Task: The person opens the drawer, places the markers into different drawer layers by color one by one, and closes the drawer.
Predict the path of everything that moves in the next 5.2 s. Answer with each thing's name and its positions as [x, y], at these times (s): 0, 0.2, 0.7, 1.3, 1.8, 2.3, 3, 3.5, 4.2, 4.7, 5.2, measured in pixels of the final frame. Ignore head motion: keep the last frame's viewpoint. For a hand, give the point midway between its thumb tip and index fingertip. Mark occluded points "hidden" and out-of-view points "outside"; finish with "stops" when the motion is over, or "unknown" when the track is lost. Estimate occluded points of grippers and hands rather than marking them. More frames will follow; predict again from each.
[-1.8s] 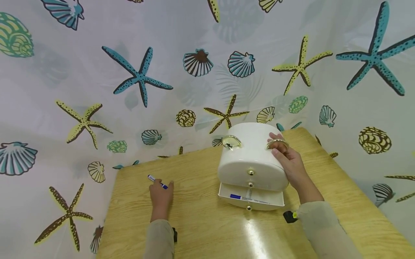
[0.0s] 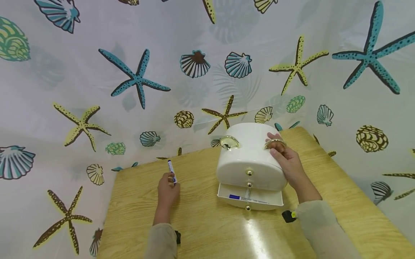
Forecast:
blue-capped white marker: [172, 172] [177, 169] [186, 163] [198, 162] [202, 163] [208, 164] [217, 168] [221, 171] [229, 176] [234, 179] [238, 181]
left hand: [179, 176] [184, 175] [192, 171] [203, 170] [208, 171] [213, 172] [219, 179] [222, 182] [226, 184] [228, 187] [231, 188]

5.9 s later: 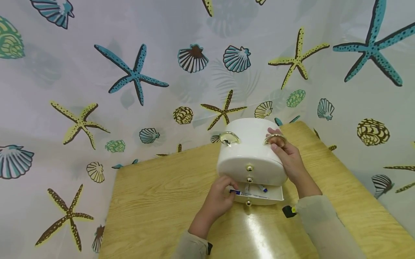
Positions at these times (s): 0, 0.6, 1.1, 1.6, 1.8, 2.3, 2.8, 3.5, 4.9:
left hand: [235, 188] [240, 188] [243, 195] [246, 201] [246, 203] [248, 202] [250, 203] [252, 203] [252, 199]

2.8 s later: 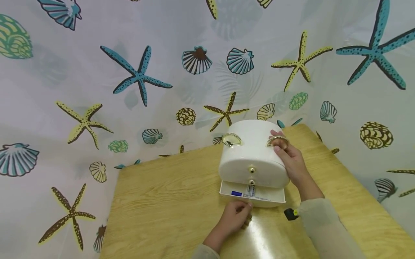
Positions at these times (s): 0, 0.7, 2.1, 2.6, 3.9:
white drawer with gold knob: [252, 197] [251, 197] [251, 194] [252, 190] [252, 186]
left hand: [252, 205] [254, 205] [253, 200] [254, 195] [255, 191]

